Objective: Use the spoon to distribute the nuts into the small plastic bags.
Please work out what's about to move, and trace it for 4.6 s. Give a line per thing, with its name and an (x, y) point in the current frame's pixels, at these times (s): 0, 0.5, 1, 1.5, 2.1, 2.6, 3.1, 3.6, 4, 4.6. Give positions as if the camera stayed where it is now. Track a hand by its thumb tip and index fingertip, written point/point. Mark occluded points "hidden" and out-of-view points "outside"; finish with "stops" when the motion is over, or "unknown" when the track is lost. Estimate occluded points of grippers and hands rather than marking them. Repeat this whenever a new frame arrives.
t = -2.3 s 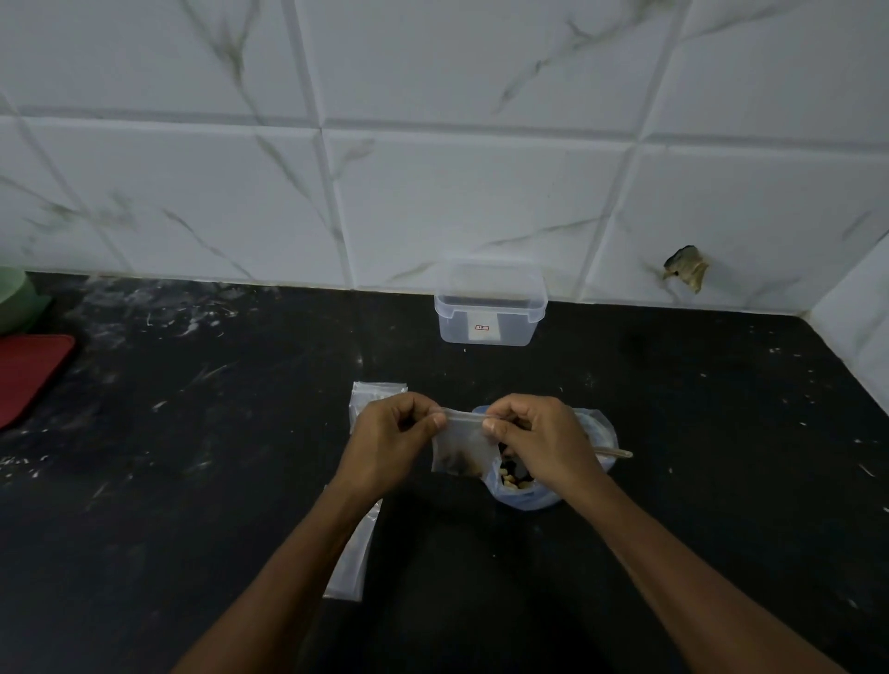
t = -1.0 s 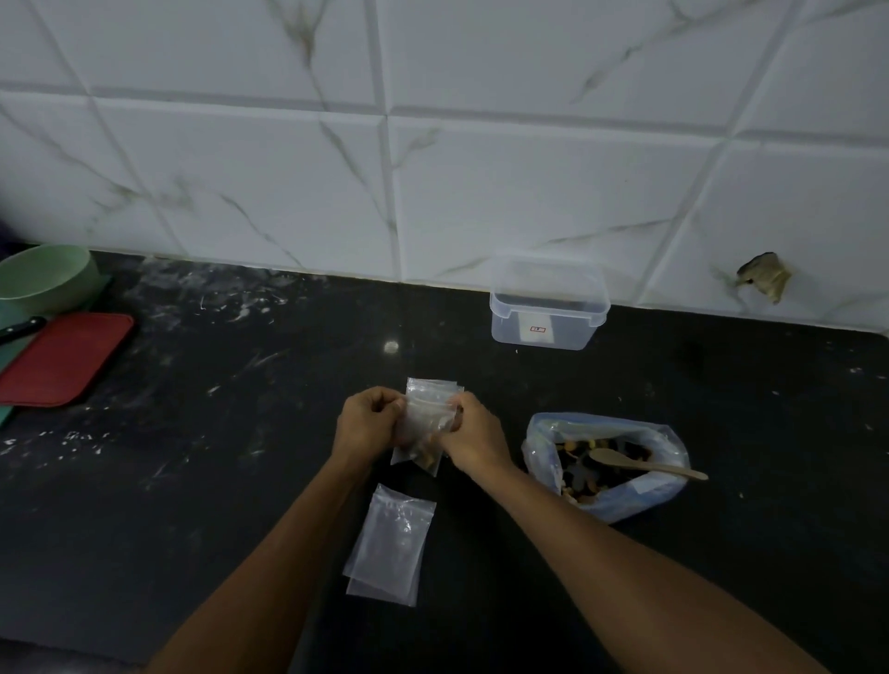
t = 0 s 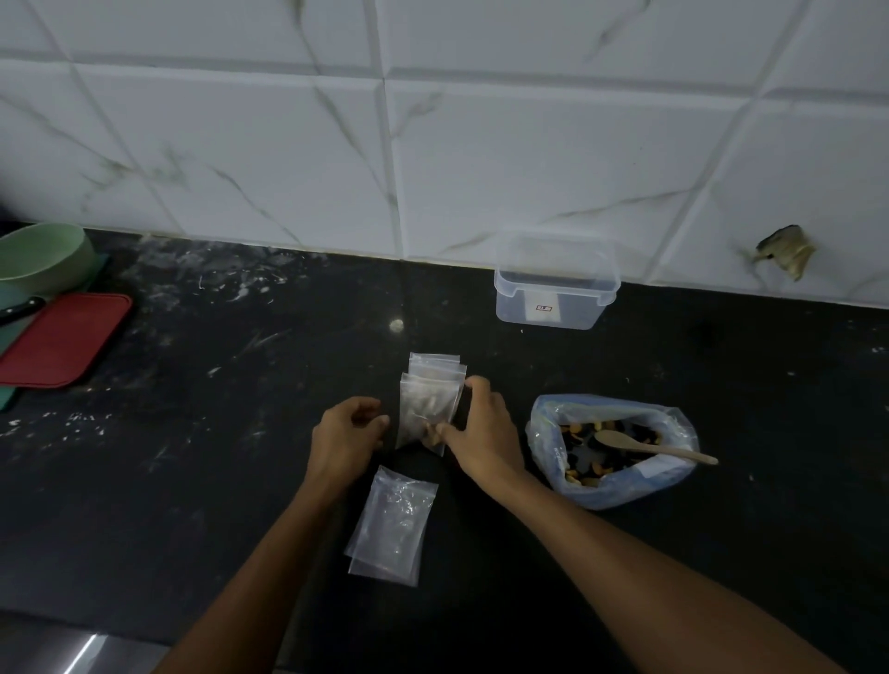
small clear zip bag: (394, 523) (396, 518) (409, 504) (524, 403) (577, 424) (588, 435) (595, 438) (555, 415) (533, 455) (546, 466)
left hand: (382, 419)/(377, 401) (376, 534)/(383, 531) (370, 492)/(377, 513) (547, 395)/(540, 421) (589, 425)/(594, 454) (596, 439)/(585, 462) (668, 496)/(641, 387) (612, 458)/(596, 385) (588, 503)/(571, 429) (612, 515)/(579, 432)
right hand: (436, 425)/(459, 386) (418, 502)/(421, 494) (445, 486)/(434, 476) (558, 411)/(557, 418) (610, 432)/(604, 439) (639, 422)/(636, 425) (633, 414)/(641, 425) (674, 397)/(670, 409) (680, 453)/(688, 447) (683, 429)/(666, 435)

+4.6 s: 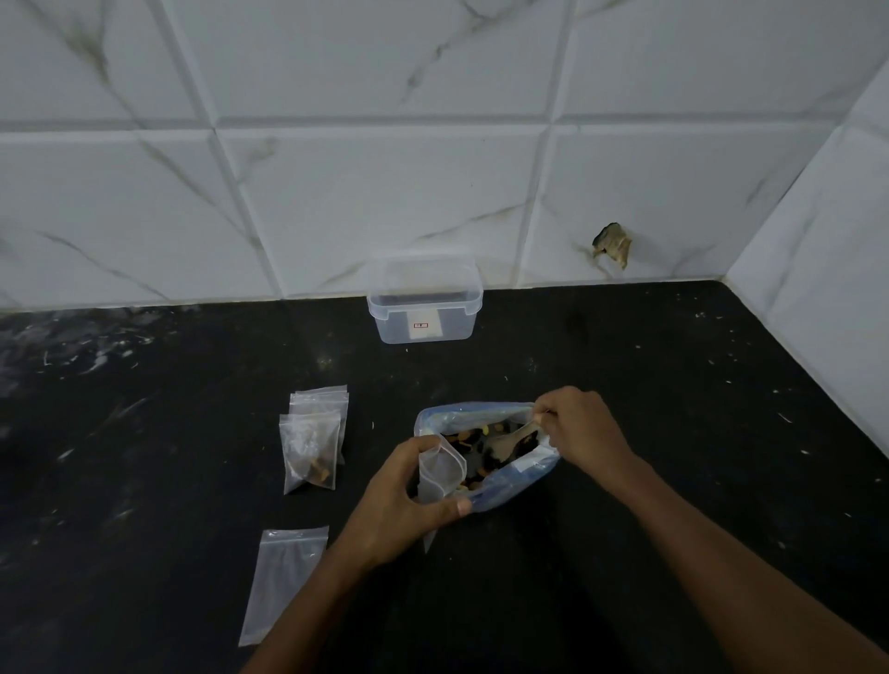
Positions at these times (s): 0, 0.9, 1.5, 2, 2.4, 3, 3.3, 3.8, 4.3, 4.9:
small clear zip bag: (439, 475) (443, 432) (464, 420) (426, 426) (429, 448) (426, 443) (433, 426) (461, 417) (430, 427) (433, 444)
small wooden spoon: (522, 435) (531, 404) (494, 401) (551, 398) (522, 429) (512, 442) (530, 399) (498, 402) (543, 381) (508, 444)
left hand: (473, 508)/(447, 437) (479, 455)/(450, 397) (498, 436)/(470, 394) (461, 439)/(431, 401) (464, 462)/(439, 416) (456, 458)/(433, 414) (467, 443)/(439, 398) (496, 431)/(471, 394) (467, 435)/(438, 401) (466, 453)/(442, 418)
right hand: (541, 414)/(529, 422) (571, 395)/(558, 397) (499, 390)/(493, 394) (574, 382)/(564, 386) (539, 421)/(531, 430) (539, 434)/(527, 436) (573, 392)/(560, 393) (509, 400)/(505, 404) (566, 365)/(558, 370) (526, 423)/(520, 436)

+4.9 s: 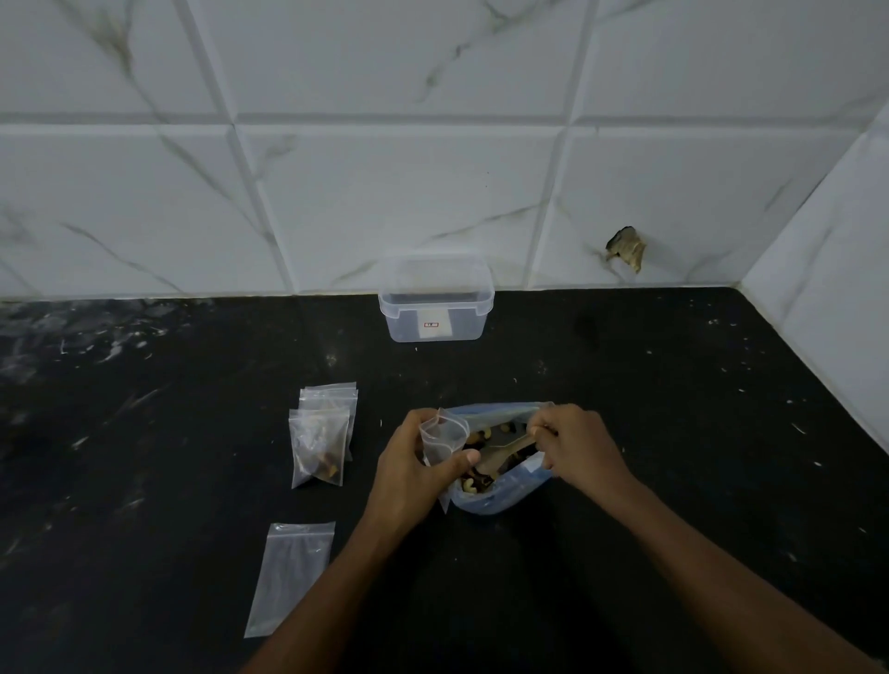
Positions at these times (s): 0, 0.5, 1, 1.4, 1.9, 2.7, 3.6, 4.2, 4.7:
small clear zip bag: (442, 443) (440, 440) (443, 441) (431, 431) (465, 417) (435, 435) (449, 425) (470, 420) (437, 427)
small wooden spoon: (517, 446) (527, 444) (507, 462) (524, 438) (518, 385) (545, 432) (544, 408) (494, 409) (550, 408)
left hand: (475, 454)/(452, 418) (473, 451)/(450, 413) (477, 453)/(453, 415) (468, 441)/(440, 408) (506, 429)/(474, 390) (472, 444)/(444, 412) (483, 443)/(453, 397) (507, 434)/(472, 398) (470, 440)/(444, 410)
right hand: (535, 426)/(529, 438) (544, 427)/(537, 436) (533, 447)/(522, 450) (560, 429)/(547, 429) (550, 366)/(535, 368) (566, 420)/(558, 430) (584, 406)/(569, 407) (518, 429)/(510, 426) (573, 397)/(563, 399)

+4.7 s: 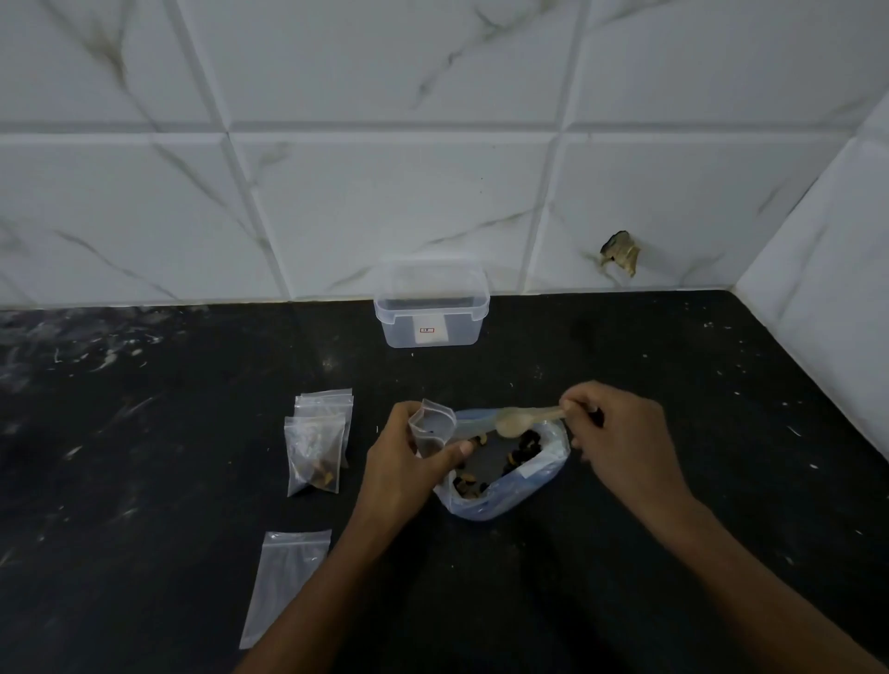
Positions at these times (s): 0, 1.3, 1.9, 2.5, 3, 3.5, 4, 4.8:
small clear zip bag: (432, 434) (460, 431) (460, 427) (445, 432) (457, 429) (478, 435) (478, 444) (479, 442)
small wooden spoon: (545, 414) (520, 398) (502, 414) (519, 466) hidden hidden hidden (523, 462)
left hand: (466, 447)/(439, 417) (493, 447)/(463, 401) (495, 441)/(461, 403) (479, 446)/(452, 411) (494, 445)/(460, 404) (465, 426)/(470, 410) (460, 416)/(470, 415) (462, 414)/(470, 410)
right hand: (568, 403)/(558, 405) (561, 384)/(547, 386) (523, 423)/(515, 418) (534, 466)/(537, 470) (503, 440)/(506, 430) (500, 421)/(489, 415) (488, 417)/(480, 413) (492, 414)/(485, 415)

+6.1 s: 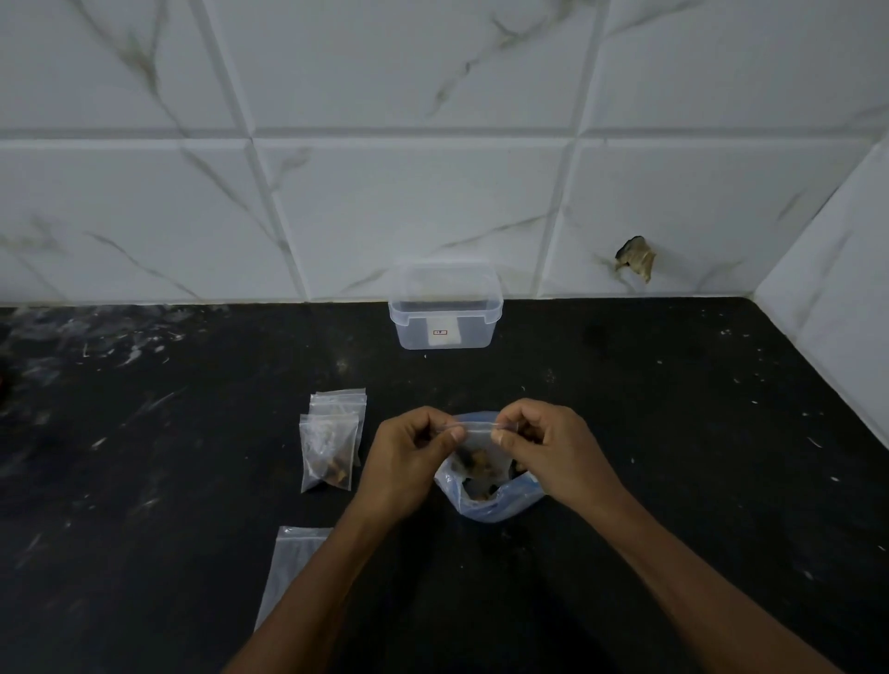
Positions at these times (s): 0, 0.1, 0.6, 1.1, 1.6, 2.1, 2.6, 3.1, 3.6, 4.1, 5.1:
small clear zip bag: (479, 454) (466, 455) (347, 461) (322, 473) stops
small clear zip bag: (290, 567) (290, 567) (290, 567) (290, 567) (290, 567) (289, 584) (295, 571) (425, 466) (476, 451) (490, 457) (456, 412)
left hand: (456, 432)/(464, 435) (444, 433)/(452, 436) (323, 458)/(335, 455) (297, 465)/(305, 468) (298, 466)/(302, 465) (275, 549)/(270, 565) (289, 544)/(289, 528) (418, 419)/(415, 436) (466, 433)/(475, 448) (467, 433)/(467, 440) (487, 440)/(464, 383)
right hand: (496, 431)/(492, 431) (485, 439)/(481, 437) (376, 428)/(370, 430) (339, 463)/(344, 458) (337, 470)/(346, 477) (334, 537)/(342, 529) (325, 540)/(332, 516) (446, 442)/(453, 458) (479, 450)/(468, 470) (511, 431)/(516, 447) (523, 436)/(548, 444)

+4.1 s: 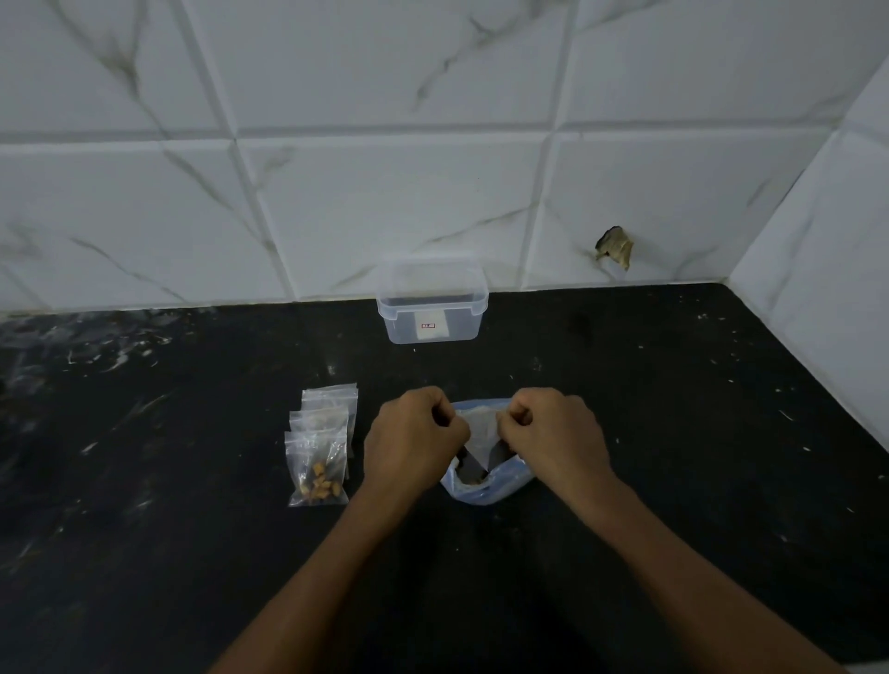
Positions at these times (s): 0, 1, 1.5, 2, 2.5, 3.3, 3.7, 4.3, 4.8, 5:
small clear zip bag: (481, 434) (448, 387) (443, 431) (447, 433) (446, 433) (464, 404) (475, 402) (433, 414) stops
small wooden spoon: hidden (526, 447) (539, 425) (526, 446) (502, 467) (543, 382) (503, 406) (553, 429) (508, 437) (507, 449)
left hand: (458, 417)/(459, 423) (478, 420)/(454, 367) (466, 466)/(452, 414) (473, 457)/(458, 417) (470, 454)/(456, 417) (494, 432)/(467, 382) (504, 431)/(477, 386) (461, 437)/(438, 402) (467, 437)/(449, 399) (468, 442)/(450, 404)
right hand: (500, 413)/(506, 427) (512, 417)/(537, 425) (541, 436)/(542, 415) (534, 435)/(529, 447) (533, 459)/(519, 461) (590, 370)/(576, 372) (512, 417)/(511, 412) (573, 414)/(565, 423) (529, 433)/(515, 428) (532, 439)/(519, 440)

